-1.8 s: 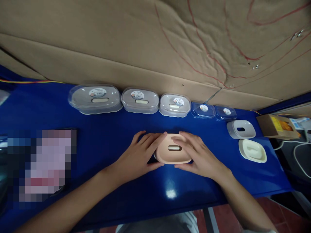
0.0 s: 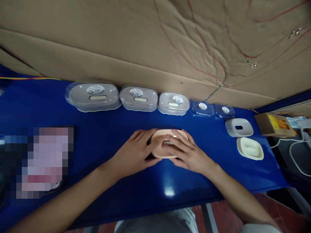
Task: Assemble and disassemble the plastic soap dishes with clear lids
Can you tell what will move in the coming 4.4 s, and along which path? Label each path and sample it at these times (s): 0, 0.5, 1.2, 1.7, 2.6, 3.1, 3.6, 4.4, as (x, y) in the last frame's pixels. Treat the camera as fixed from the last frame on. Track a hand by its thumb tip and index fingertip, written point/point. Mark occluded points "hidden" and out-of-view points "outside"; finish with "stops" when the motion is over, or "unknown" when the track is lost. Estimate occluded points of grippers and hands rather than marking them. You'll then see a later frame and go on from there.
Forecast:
peach soap dish: (168, 144) (173, 145) (174, 148) (174, 148) (171, 151) (170, 152) (171, 152) (208, 116)
clear lid with sticker: (202, 108) (202, 108) (200, 117) (198, 125) (172, 151) (171, 151) (172, 151) (210, 114)
left hand: (158, 154)/(164, 138) (160, 156)/(166, 142) (160, 159)/(167, 145) (162, 159)/(168, 138) (163, 163)/(166, 131) (163, 163)/(167, 133) (165, 166)/(169, 135) (162, 159)/(170, 141)
right hand: (172, 157)/(163, 147) (187, 137)/(182, 127) (197, 126)/(203, 114) (192, 132)/(199, 116) (177, 165)/(170, 152) (170, 169)/(167, 152) (170, 167)/(168, 140) (209, 125)/(215, 111)

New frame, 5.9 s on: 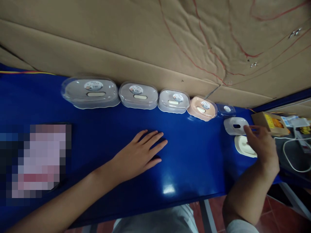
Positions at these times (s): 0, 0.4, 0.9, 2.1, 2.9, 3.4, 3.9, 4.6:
cream soap dish base: (245, 146) (235, 149) (193, 146) (180, 154) (174, 157) hidden hidden hidden
gray slotted soap dish tray: (236, 126) (236, 126) (236, 126) (203, 135) (211, 149) (193, 151) (176, 152) (176, 150)
left hand: (160, 157)/(167, 143) (160, 157)/(167, 144) (162, 163)/(173, 144) (161, 163)/(164, 149) (156, 149)/(159, 134) unknown
right hand: (240, 127)/(244, 129) (225, 128)/(225, 128) (188, 159)/(184, 154) (194, 143)/(195, 125) (190, 151)/(190, 125) unknown

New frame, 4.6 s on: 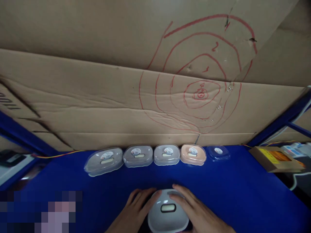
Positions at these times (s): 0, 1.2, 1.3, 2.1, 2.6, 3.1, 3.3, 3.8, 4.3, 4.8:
left hand: outside/(161, 192) outside/(164, 201) outside/(163, 199) outside/(162, 199) outside/(162, 199) outside/(163, 200) outside/(164, 200) outside/(163, 199) outside/(163, 199) (147, 230)/(160, 197)
right hand: outside/(168, 197) outside/(167, 203) outside/(167, 203) outside/(167, 201) outside/(169, 200) outside/(169, 201) outside/(169, 202) outside/(170, 199) outside/(170, 202) outside/(168, 198)

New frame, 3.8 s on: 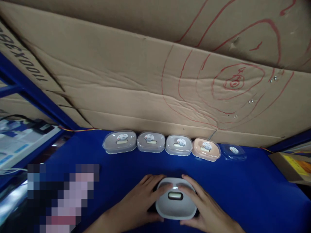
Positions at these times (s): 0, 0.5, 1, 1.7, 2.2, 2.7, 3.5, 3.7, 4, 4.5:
gray slotted soap dish tray: (176, 198) (175, 199) (174, 193) (174, 195) (174, 199) (173, 199) (174, 191) (175, 199) (175, 196) (174, 194)
left hand: (157, 223)/(173, 186) (156, 218)/(173, 186) (154, 209)/(170, 184) (156, 205)/(172, 185) (153, 208)/(172, 185) (150, 210)/(170, 184) (158, 208)/(171, 184) (157, 208)/(171, 184) (159, 208)/(172, 185) (162, 213)/(171, 180)
right hand: (184, 225)/(177, 187) (184, 224)/(178, 190) (182, 218)/(177, 186) (181, 220)/(178, 186) (181, 225)/(176, 187) (182, 223)/(177, 189) (180, 220)/(177, 183) stops

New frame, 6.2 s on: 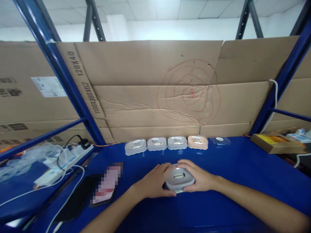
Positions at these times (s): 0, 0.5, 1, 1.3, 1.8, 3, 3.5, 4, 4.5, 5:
cream soap dish base: (179, 191) (183, 184) (183, 192) (182, 193) (186, 195) hidden hidden hidden hidden hidden
gray slotted soap dish tray: (179, 177) (181, 173) (181, 179) (181, 181) (185, 183) (179, 175) (179, 176) (180, 178) stops
clear lid with sticker: (220, 141) (220, 141) (218, 144) (219, 146) (186, 169) (180, 172) (179, 173) stops
left hand: (174, 199)/(178, 168) (176, 197)/(178, 168) (174, 200)/(179, 174) (175, 199)/(179, 176) (180, 204)/(177, 161) (175, 191)/(174, 158) (175, 193)/(176, 161) (177, 197)/(179, 165) (177, 195)/(179, 165) (175, 197)/(178, 163)
right hand: (184, 194)/(176, 167) (216, 138)/(215, 131) (218, 148)/(223, 144) (217, 151)/(219, 142) (192, 183)/(185, 159) (185, 188)/(178, 166) (184, 188)/(176, 166) (186, 191)/(178, 168) stops

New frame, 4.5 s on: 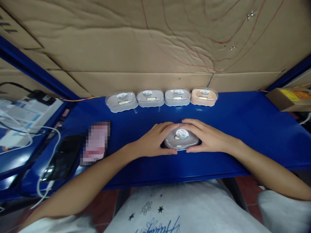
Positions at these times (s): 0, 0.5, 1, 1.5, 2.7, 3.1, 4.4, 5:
gray slotted soap dish tray: (181, 138) (181, 138) (180, 138) (198, 131) (236, 108) (236, 107) (230, 105) (229, 106)
clear lid with sticker: (181, 136) (181, 135) (181, 134) (199, 128) (235, 104) (235, 103) (231, 102) (231, 103)
left hand: (178, 154)/(181, 125) (175, 155)/(180, 122) (175, 152)/(180, 122) (176, 148)/(181, 126) (176, 147)/(179, 134) stops
right hand: (187, 151)/(178, 127) (187, 151)/(178, 126) (186, 150)/(178, 127) (208, 136)/(196, 123) (228, 112)/(225, 104) (226, 108)/(227, 101) (223, 104)/(234, 95) (223, 107)/(234, 96)

